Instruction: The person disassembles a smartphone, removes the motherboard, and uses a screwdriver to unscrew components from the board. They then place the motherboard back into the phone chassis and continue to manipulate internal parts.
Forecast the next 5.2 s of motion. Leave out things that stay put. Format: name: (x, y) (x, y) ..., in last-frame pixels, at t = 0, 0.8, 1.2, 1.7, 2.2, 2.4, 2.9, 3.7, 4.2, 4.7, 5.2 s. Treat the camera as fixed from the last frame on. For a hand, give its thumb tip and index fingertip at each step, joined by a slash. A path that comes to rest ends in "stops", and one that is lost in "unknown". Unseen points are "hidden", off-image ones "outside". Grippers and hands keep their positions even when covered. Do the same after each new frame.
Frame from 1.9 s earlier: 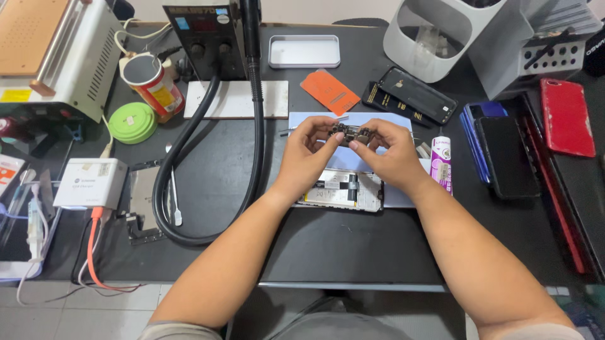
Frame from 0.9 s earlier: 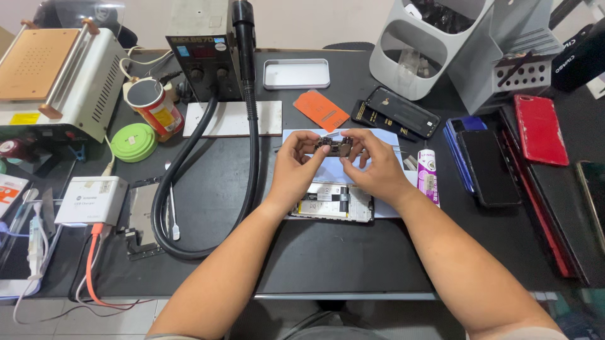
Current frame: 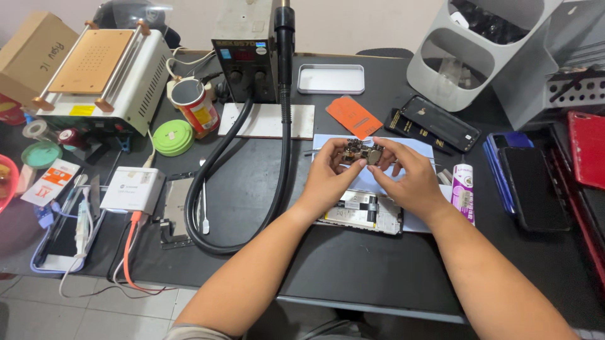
phone motherboard: (363, 153) (361, 153) (360, 153) (363, 152) (361, 154) (362, 153) (364, 153) (369, 151) (406, 127) stops
open phone chassis with battery: (359, 212) (359, 212) (359, 212) (359, 212) (359, 212) (359, 212) (359, 212) (359, 212) (359, 212) (365, 203) (335, 166)
left hand: (362, 163)/(355, 148) (356, 156)/(349, 143) (355, 156)/(350, 143) (353, 154)/(350, 142) (342, 144)/(351, 143) (345, 146)/(350, 143) (346, 148)/(350, 144) (357, 159)/(352, 141) (369, 244)/(372, 185) (371, 226)/(375, 182) (348, 154)/(343, 150)
right hand: (370, 170)/(373, 139) (367, 171)/(370, 140) (368, 171)/(371, 140) (368, 170)/(373, 139) (368, 171)/(371, 141) (367, 171)/(372, 140) (370, 171)/(374, 139) (374, 169)/(386, 133) (399, 146)/(411, 123) stops

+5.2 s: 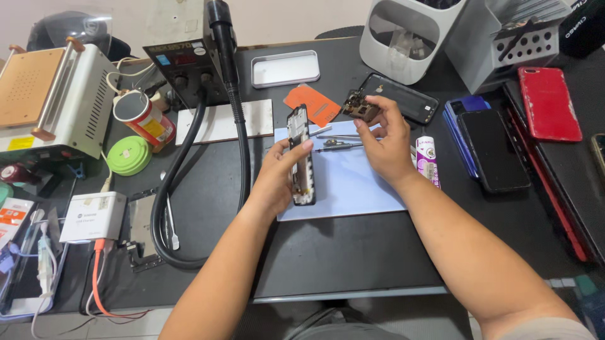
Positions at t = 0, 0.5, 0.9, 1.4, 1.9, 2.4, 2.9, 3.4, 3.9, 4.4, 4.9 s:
phone motherboard: (360, 106) (364, 104) (340, 122) (326, 136) (338, 124) (377, 100) (355, 134) (335, 166) (335, 167) (330, 168) (329, 171)
open phone chassis with battery: (302, 156) (316, 162) (321, 169) (322, 169) (323, 169) (282, 145) (268, 139) (270, 138) (270, 137) (270, 138) (260, 131)
left hand: (305, 143)/(303, 140) (310, 145)/(323, 132) (311, 143)/(327, 136) (320, 156)/(323, 138) (319, 157)/(325, 138) (256, 136)/(282, 117) (233, 138)/(261, 111) (235, 137)/(263, 112) (234, 138)/(264, 111) (235, 137)/(263, 111) (221, 134)/(249, 105)
right hand: (356, 123)/(367, 99) (359, 121)/(372, 98) (341, 140)/(351, 113) (334, 152)/(336, 122) (343, 140)/(351, 113) (395, 102)/(360, 99) (356, 150)/(342, 138) (344, 177)/(336, 158) (344, 178)/(336, 158) (338, 175)/(335, 156) (317, 185)/(311, 161)

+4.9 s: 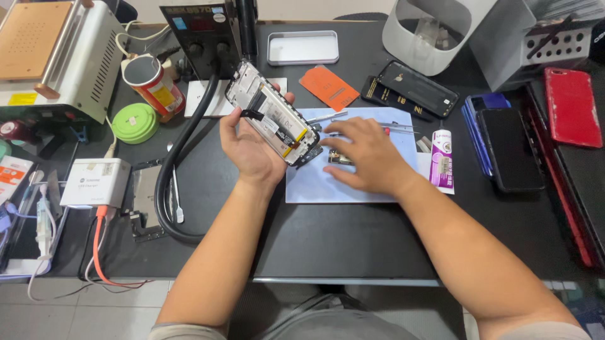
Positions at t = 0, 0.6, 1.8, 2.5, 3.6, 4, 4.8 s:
open phone chassis with battery: (272, 111) (287, 121) (298, 126) stops
black plastic motherboard cover: (310, 156) (308, 175) (363, 113) (357, 118) (356, 121) (352, 124) (352, 124)
left hand: (236, 108)/(266, 82) (256, 112)/(286, 89) (278, 120)/(300, 95) (280, 118)/(304, 97) (281, 119)/(305, 97) (279, 116)/(304, 98) (276, 114)/(306, 100)
right hand: (328, 171)/(325, 146) (318, 186)/(317, 165) (378, 114)/(369, 104) (365, 123)/(364, 113) (351, 138)/(353, 121) (347, 156)/(352, 141) (344, 174)/(350, 155)

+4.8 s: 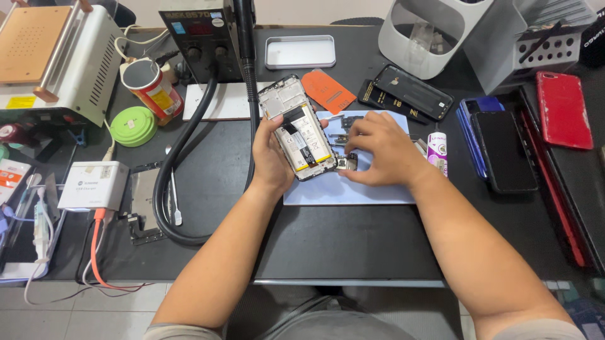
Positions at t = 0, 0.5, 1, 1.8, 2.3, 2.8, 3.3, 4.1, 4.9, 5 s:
open phone chassis with battery: (297, 128) (296, 130) (299, 139) (297, 141) (297, 141) (297, 139) (300, 142) stops
left hand: (277, 116)/(306, 103) (280, 118)/(306, 108) (283, 126)/(300, 110) (284, 125)/(299, 110) (285, 124)/(299, 111) (284, 125)/(300, 112) (288, 125)/(302, 112) (287, 121)/(299, 112) (292, 124)/(301, 114) (293, 124)/(303, 115)
right hand: (344, 176)/(350, 157) (341, 179)/(340, 160) (341, 181)/(345, 161) (341, 183)/(346, 163) (342, 184)/(345, 164) (339, 182)/(338, 165) (338, 183)/(337, 166) (338, 187)/(337, 170) (339, 182)/(340, 166) (340, 182)/(341, 167)

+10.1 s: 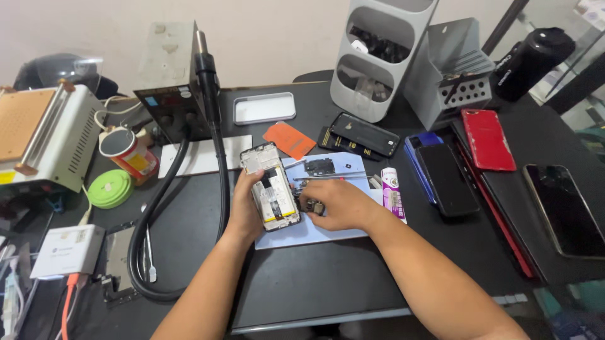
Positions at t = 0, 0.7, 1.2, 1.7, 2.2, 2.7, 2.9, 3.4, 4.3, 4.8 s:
phone motherboard: (312, 205) (304, 193) (308, 189) (331, 165) (322, 161) (315, 160) (314, 162) stops
open phone chassis with battery: (270, 186) (269, 188) (270, 187) (282, 190) (293, 195) (294, 196) (293, 196) (293, 197) (291, 196) (290, 191)
left hand: (261, 172)/(271, 163) (259, 172)/(266, 161) (261, 171)/(268, 162) (284, 175)/(283, 165) (290, 180)/(295, 170) (295, 187)/(295, 171) (296, 185)/(296, 170) (294, 191)/(292, 171) (295, 197)/(289, 172) (296, 200)/(285, 166)
right hand: (312, 216)/(308, 206) (310, 204)/(308, 195) (311, 199)/(309, 189) (331, 170)/(331, 163) (324, 169)/(331, 153) (322, 170)/(328, 155) (321, 170)/(326, 156) (320, 172)/(325, 158) stops

